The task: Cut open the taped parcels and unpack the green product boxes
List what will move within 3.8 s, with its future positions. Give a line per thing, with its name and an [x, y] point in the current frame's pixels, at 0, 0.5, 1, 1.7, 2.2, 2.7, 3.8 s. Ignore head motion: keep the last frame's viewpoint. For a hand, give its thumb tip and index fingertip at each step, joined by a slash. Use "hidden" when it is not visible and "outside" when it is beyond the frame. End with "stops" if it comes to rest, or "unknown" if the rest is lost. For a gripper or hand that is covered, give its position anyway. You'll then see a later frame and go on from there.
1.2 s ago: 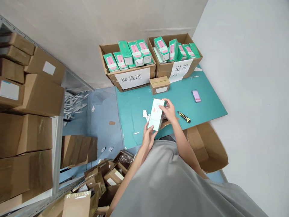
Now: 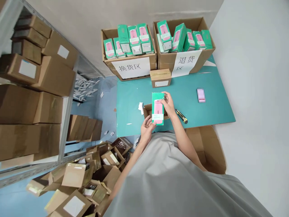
green product box: [158, 108] [156, 106] [159, 101] stops
left hand: [155, 121]/[150, 116] [155, 119]/[151, 115] [162, 114]/[150, 108] [160, 110]/[151, 107] [159, 112]/[154, 110] [163, 114]/[150, 108] [159, 113]/[145, 109]
right hand: [158, 98]/[160, 93] [156, 94]/[159, 90] [157, 91]/[163, 82] [159, 90]/[165, 81] [163, 90]/[165, 83] [158, 94]/[163, 82] [165, 88]/[164, 87]

